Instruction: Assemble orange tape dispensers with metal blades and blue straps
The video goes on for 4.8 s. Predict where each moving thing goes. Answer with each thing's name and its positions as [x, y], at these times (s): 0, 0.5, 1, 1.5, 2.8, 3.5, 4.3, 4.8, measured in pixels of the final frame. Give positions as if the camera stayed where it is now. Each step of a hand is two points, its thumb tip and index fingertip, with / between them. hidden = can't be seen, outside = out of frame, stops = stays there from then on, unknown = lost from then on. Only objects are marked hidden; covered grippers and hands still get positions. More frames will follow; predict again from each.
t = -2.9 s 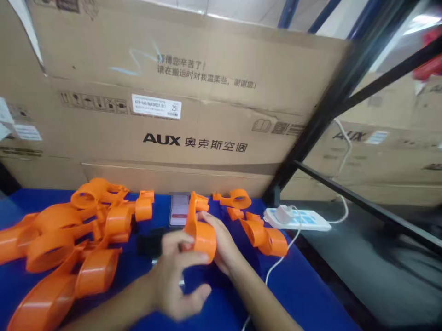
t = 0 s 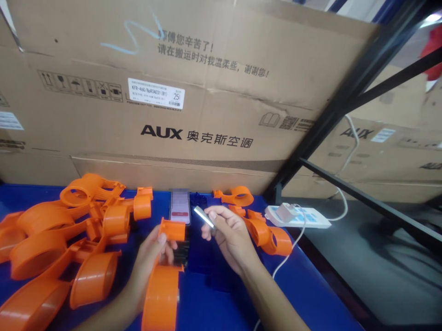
orange tape dispenser frame: [164, 275] [169, 271] [167, 273] [172, 275] [168, 255] [177, 257] [174, 264] [170, 249]
metal blade: [204, 217] [202, 216] [200, 218] [200, 218] [196, 208] [197, 211] [196, 214] [191, 208]
left hand: [168, 231]/[172, 236] [171, 229]/[175, 238] [164, 228]/[174, 231] [165, 230]/[175, 226] [164, 215]/[163, 234] [169, 223]/[172, 224] [168, 224]/[179, 234] [167, 219]/[173, 209]
right hand: [210, 212]/[206, 212] [207, 213]/[207, 220] [204, 216]/[202, 221] [204, 216]/[207, 226] [197, 209]/[200, 217] [206, 216]/[197, 224] [203, 218]/[196, 228] [207, 219]/[201, 206]

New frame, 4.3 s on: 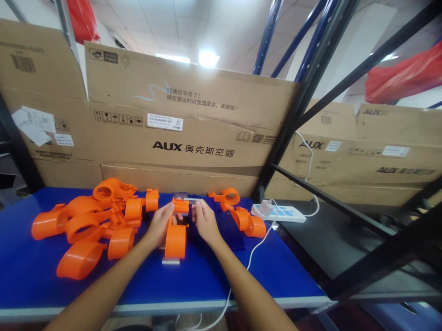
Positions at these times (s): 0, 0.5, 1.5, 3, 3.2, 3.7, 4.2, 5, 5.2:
orange tape dispenser frame: [177, 231] [174, 224] [173, 221] [180, 230] [179, 229] [172, 229] [167, 228] [173, 232] [173, 233]
black plastic guard: hidden hidden hidden [182, 202] [181, 200] [174, 201] [170, 200] [177, 202] [177, 203]
left hand: [173, 203]/[180, 214] [172, 200]/[176, 199] [169, 200]/[170, 198] [179, 206]/[178, 201] [177, 205]/[177, 200] [172, 203]/[171, 205] [167, 199]/[167, 207] [173, 202]/[173, 207] [174, 203]/[173, 207]
right hand: [197, 201]/[192, 210] [199, 202]/[196, 195] [186, 227]/[184, 224] [191, 209]/[189, 200] [193, 208]/[189, 199] [196, 209]/[192, 205] [196, 214]/[195, 212] [195, 200]/[196, 198] [195, 200]/[196, 199]

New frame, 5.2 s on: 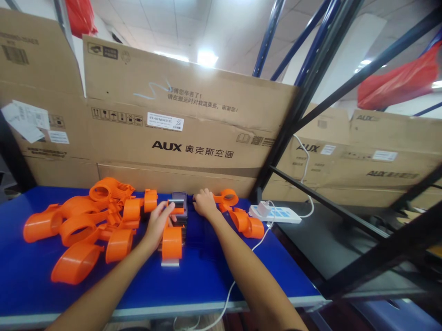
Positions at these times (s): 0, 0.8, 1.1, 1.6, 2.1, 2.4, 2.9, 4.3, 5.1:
small blue plastic clip: hidden [195, 205] [192, 202] [187, 205] [185, 212] [184, 211] stops
left hand: [174, 204]/[173, 208] [174, 205]/[174, 207] [175, 204]/[177, 206] [179, 209]/[174, 195] [180, 211]/[176, 197] [179, 209]/[176, 202] [179, 209]/[176, 200] [181, 213]/[182, 206] [181, 213]/[179, 202]
right hand: [194, 201]/[194, 200] [192, 205]/[193, 202] [191, 206]/[194, 198] [187, 210]/[183, 203] [189, 211]/[187, 209] [187, 212]/[186, 213] [187, 211]/[186, 214] [187, 210]/[188, 199] [184, 211]/[190, 200]

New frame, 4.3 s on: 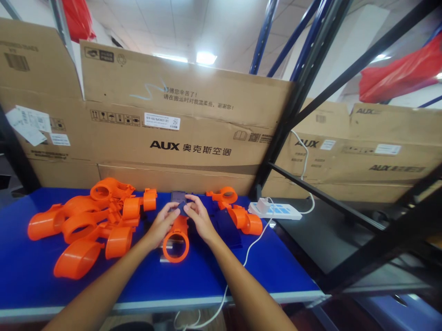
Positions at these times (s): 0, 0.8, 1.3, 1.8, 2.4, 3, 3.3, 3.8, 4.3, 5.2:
orange tape dispenser frame: [177, 236] [174, 238] [174, 239] [176, 234] [179, 232] [178, 231] [180, 224] [182, 217] [182, 218] [172, 209]
small blue plastic clip: [181, 208] [179, 208] [178, 207] [175, 208] [174, 207] [168, 205] [167, 204] [165, 200] [166, 201] hidden
blue plastic strap: hidden hidden hidden hidden [201, 194] [185, 203] [187, 201] [188, 205] [187, 205] [183, 212]
left hand: [179, 210]/[180, 204] [179, 210]/[178, 200] [178, 209]/[176, 195] [176, 207]/[174, 196] [176, 207]/[178, 201] [170, 205]/[176, 202] [170, 204]/[170, 196] [169, 201]/[168, 197] [170, 202]/[170, 197] [172, 206]/[167, 193]
right hand: [185, 207]/[186, 197] [181, 208]/[187, 198] [186, 207]/[186, 198] [212, 203]/[220, 204] [210, 194]/[210, 195] [187, 202]/[181, 202] [190, 202]/[185, 194] [186, 211]/[184, 199] [186, 211]/[184, 199] [182, 222]/[183, 200]

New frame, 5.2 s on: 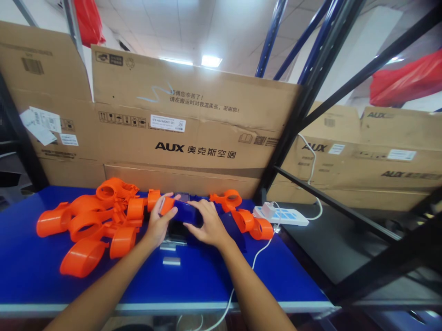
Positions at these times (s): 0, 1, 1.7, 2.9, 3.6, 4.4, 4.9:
orange tape dispenser frame: [175, 210] [185, 214] [186, 213] [186, 197] [186, 199] hidden hidden
orange tape dispenser frame: [153, 200] [153, 200] [153, 200] [154, 197] [155, 199] [162, 192] [164, 192]
blue plastic strap: [186, 213] [189, 206] [182, 196] [180, 193] [179, 195] hidden hidden
left hand: [176, 207]/[171, 194] [162, 200]/[172, 195] [176, 207]/[177, 203] [173, 206]/[163, 192] [174, 210]/[168, 200] [170, 210]/[175, 207] [172, 211]/[178, 207]
right hand: [186, 223]/[187, 201] [191, 212]/[193, 195] [192, 204]/[183, 208] [200, 196]/[191, 205] [200, 196]/[191, 206] [173, 193]/[168, 201] [162, 205]/[164, 202]

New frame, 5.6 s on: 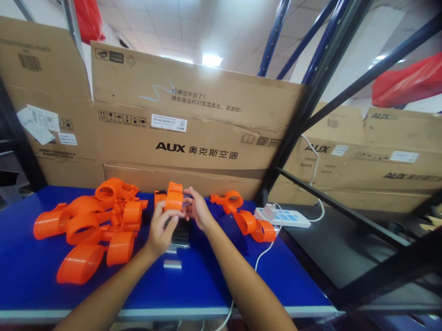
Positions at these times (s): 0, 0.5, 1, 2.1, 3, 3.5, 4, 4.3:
orange tape dispenser frame: [174, 199] [196, 211] [185, 213] [166, 210] [173, 218] [177, 228] stops
metal blade: [171, 250] [171, 250] [171, 250] [170, 250] [196, 206] stops
left hand: [176, 216]/[183, 214] [194, 242]/[197, 234] unknown
right hand: [189, 188]/[183, 192] [202, 194]/[202, 197] [195, 197]/[195, 196] [173, 256]/[181, 251] [195, 204]/[198, 207] [194, 205]/[195, 206] stops

